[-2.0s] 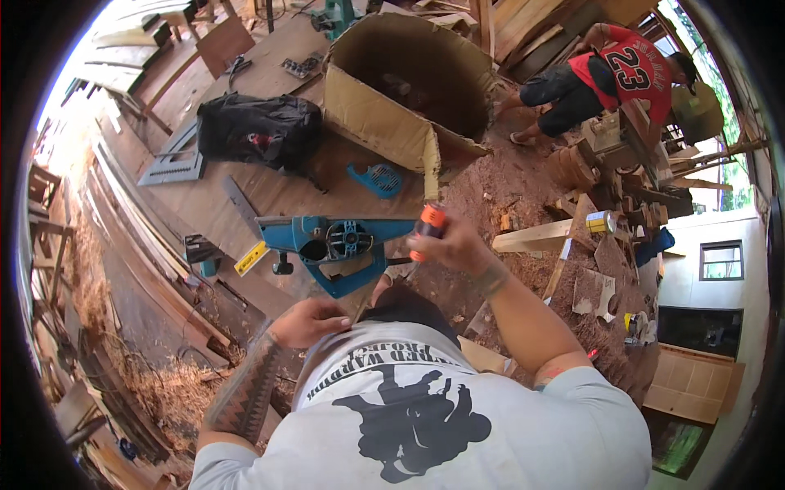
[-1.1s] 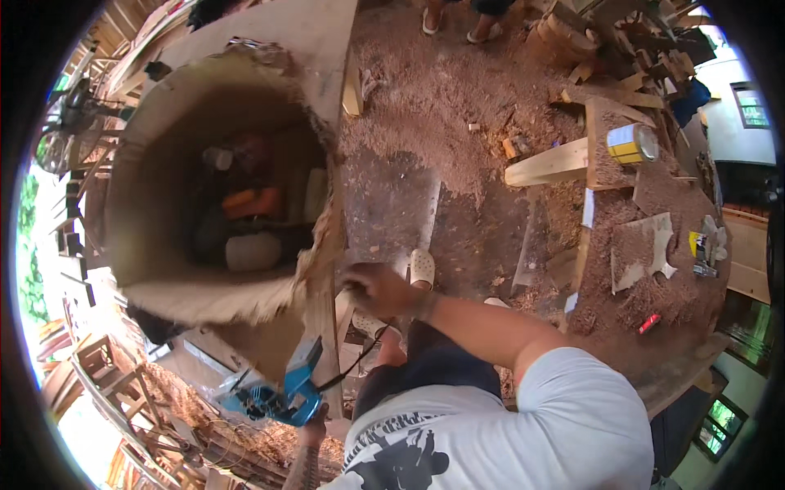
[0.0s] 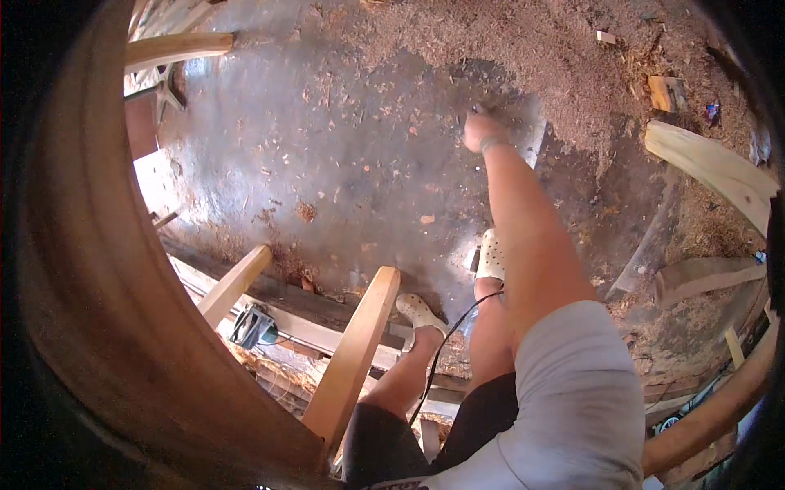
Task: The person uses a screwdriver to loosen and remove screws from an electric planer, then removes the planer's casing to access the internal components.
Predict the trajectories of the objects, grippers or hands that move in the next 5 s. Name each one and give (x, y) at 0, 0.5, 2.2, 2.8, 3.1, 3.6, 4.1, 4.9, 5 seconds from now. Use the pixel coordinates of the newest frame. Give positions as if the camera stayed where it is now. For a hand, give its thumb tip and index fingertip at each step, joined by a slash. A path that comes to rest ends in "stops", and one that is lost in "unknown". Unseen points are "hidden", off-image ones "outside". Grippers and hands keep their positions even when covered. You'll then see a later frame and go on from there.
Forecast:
orange and black screwdriver: hidden hidden hidden outside (174, 358) outside outside outside outside
small metal end cap: (476, 110) (451, 147) hidden hidden hidden hidden hidden hidden hidden
left hand: (332, 445)/(331, 437) (328, 453)/(328, 446) (354, 459)/(352, 456) (355, 470)/(356, 456) (333, 472)/(335, 459) outside outside outside outside
right hand: (466, 135)/(471, 117) (439, 165)/(436, 143) (455, 404)/(471, 376) outside (204, 381)/(196, 356) outside outside outside outside

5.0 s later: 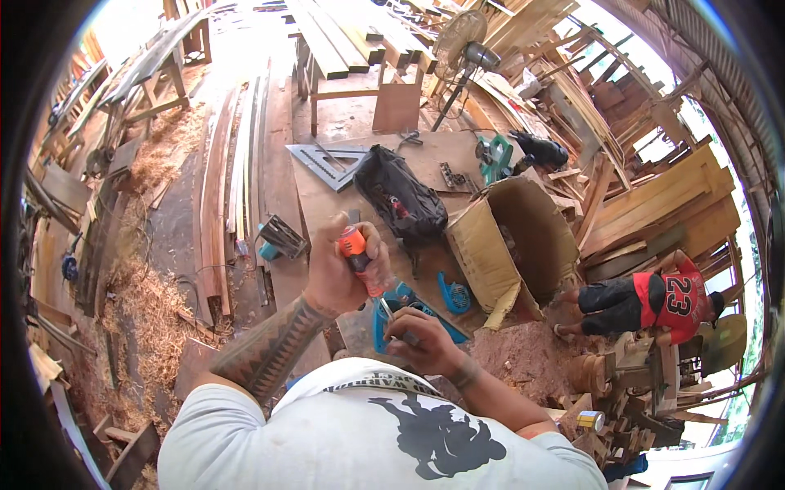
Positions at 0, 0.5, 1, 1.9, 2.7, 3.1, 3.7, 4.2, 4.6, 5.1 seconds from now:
orange and black screwdriver: (362, 260) (399, 298) (402, 312) (414, 298) (405, 316) (365, 292) (439, 304) (426, 312) (417, 310) (383, 331)
small metal end cap: hidden hidden (430, 314) (431, 296) (419, 317) (379, 290) (451, 306) (438, 313) (429, 311) (392, 332)
left hand: (342, 217)/(366, 251) (397, 310)/(404, 291) (395, 323)/(406, 305) (416, 310)/(426, 299) (412, 333)/(411, 324) (380, 306)/(376, 301) (444, 320)/(435, 309) (432, 329)/(421, 316) (423, 329)/(418, 317) (390, 345)/(386, 334)
right hand: (386, 351)/(390, 339) (447, 304)/(445, 291) (416, 332)/(440, 317) (444, 299)/(441, 286) (427, 324)/(430, 309) (533, 309)/(541, 276) (570, 276)/(544, 275) (572, 286)/(528, 284) (605, 299)/(569, 270) (437, 319)/(439, 317)

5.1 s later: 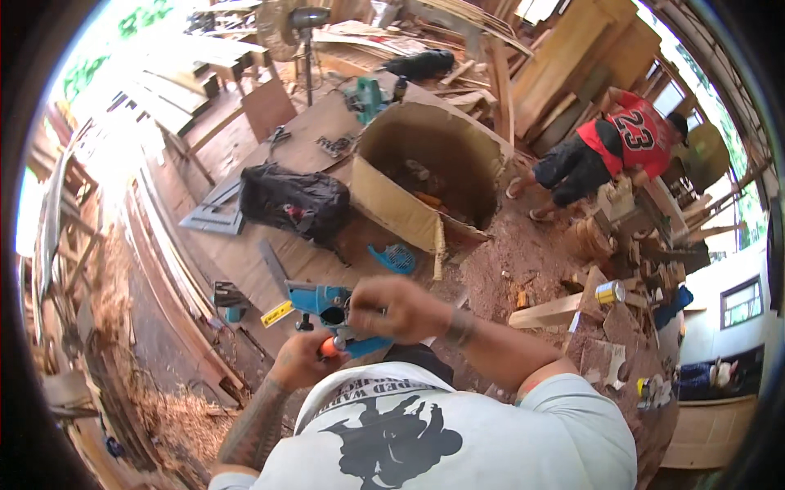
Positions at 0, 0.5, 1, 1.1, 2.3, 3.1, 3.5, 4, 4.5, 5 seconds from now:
orange and black screwdriver: (330, 348) (326, 350) (315, 353) (316, 352) (322, 348) (269, 294) (340, 347) (370, 351) (426, 355) (443, 349)
small metal end cap: (340, 343) (334, 348) (322, 350) (323, 351) (331, 345) (271, 286) (346, 343) (375, 347) (429, 352) (446, 347)
left hand: (345, 357)/(337, 348) (344, 363)/(331, 353) (331, 364)/(321, 355) (332, 364)/(321, 357) (338, 354)/(323, 351) (282, 301)/(276, 295) (345, 362)/(344, 355) (375, 366)/(374, 360) (428, 369)/(430, 364) (444, 364)/(444, 358)
right hand: (354, 322)/(361, 315) (388, 327)/(389, 319) (463, 253)/(467, 247) (491, 207)/(493, 209) (424, 204)/(428, 192) (456, 288)/(457, 286) (449, 356)/(452, 352) (485, 380)/(486, 374) (577, 318)/(590, 321) (597, 338)/(603, 338)

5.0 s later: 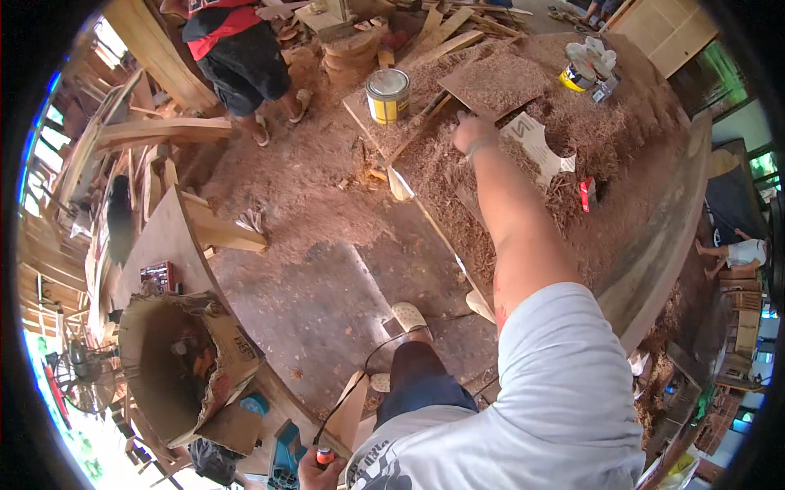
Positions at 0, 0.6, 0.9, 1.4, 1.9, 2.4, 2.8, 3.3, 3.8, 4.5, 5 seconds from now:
orange and black screwdriver: (324, 457) (317, 456) (317, 458) (312, 476) (292, 471) (216, 479) outside outside outside outside outside
small metal end cap: (324, 451) (319, 447) (320, 447) (315, 463) (298, 458) (218, 457) (223, 477) (220, 489) outside outside outside
claw hammer with wooden handle: hidden hidden (510, 157) (484, 146) (416, 244) (248, 460) outside outside outside outside outside
thin square plywood piece: (493, 86) (522, 67) (523, 101) stops
left hand: (341, 458)/(334, 457) (338, 457)/(331, 453) (337, 456)/(328, 455) (335, 472)/(324, 471) (308, 466)/(302, 460) (224, 461)/(220, 463) (231, 479)/(222, 482) outside outside outside outside
right hand: (455, 130)/(463, 115) (517, 90)/(510, 89) (523, 145)/(501, 135) (498, 153)/(478, 145) (401, 235)/(406, 227) (292, 461)/(276, 450) outside/(275, 489) outside outside outside outside

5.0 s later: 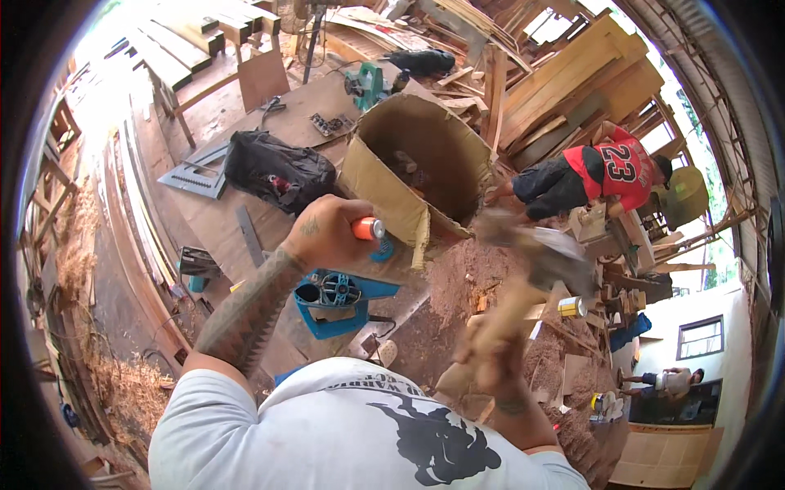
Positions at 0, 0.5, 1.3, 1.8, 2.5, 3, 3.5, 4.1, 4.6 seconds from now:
orange and black screwdriver: (364, 228) (346, 232) (329, 237) hidden hidden (332, 236) stops
claw hammer with wooden handle: (513, 306) (500, 335) (525, 408) stops
left hand: (372, 240)/(369, 230) (338, 224)/(325, 239) (326, 246)/(337, 236) (368, 245)/(377, 236) (407, 309)/(406, 294) (314, 348)/(309, 353) (263, 294)/(255, 285) (273, 286)/(274, 284) (274, 284)/(276, 289)
right hand: (488, 339)/(470, 320) (498, 337)/(489, 340) (526, 399)/(543, 389) (509, 403)/(514, 403) (456, 403)/(458, 398) (346, 360)/(339, 339) (317, 338)/(316, 314) (318, 342)/(323, 321) (319, 343)/(325, 324)

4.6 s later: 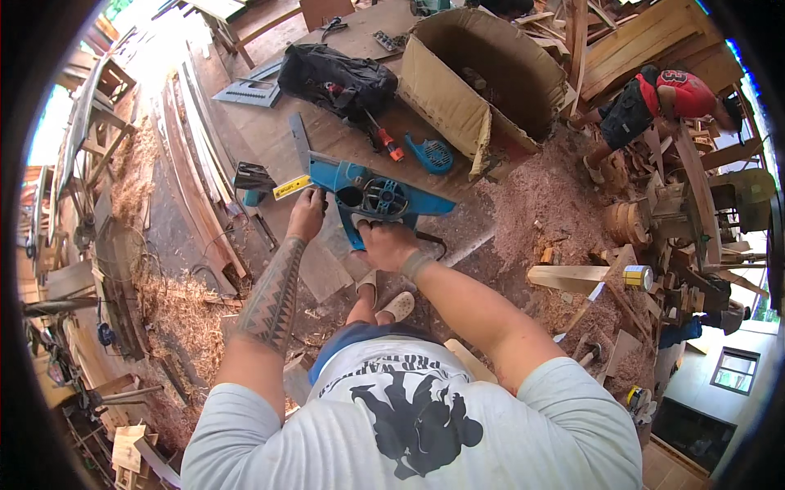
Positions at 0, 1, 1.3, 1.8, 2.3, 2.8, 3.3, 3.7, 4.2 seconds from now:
black power cord: (439, 245) (439, 245) (439, 245) (438, 263) (442, 302) (424, 370) (441, 380) (508, 411) (499, 389)
left hand: (320, 190)/(323, 196) (318, 190)/(321, 199) (309, 209)/(317, 220) (394, 318)/(390, 307) (411, 325)/(410, 326) (452, 278)/(440, 296) (410, 342)/(441, 330) (404, 383)/(410, 383) (545, 154)/(553, 181)
right hand: (357, 253)/(368, 233) (364, 265)/(372, 237) (446, 270)/(457, 254) (411, 286)/(419, 286) (430, 319)/(428, 320) (387, 387)/(398, 382) (409, 394)/(409, 394) (491, 366)/(466, 357) (402, 421)/(410, 418)

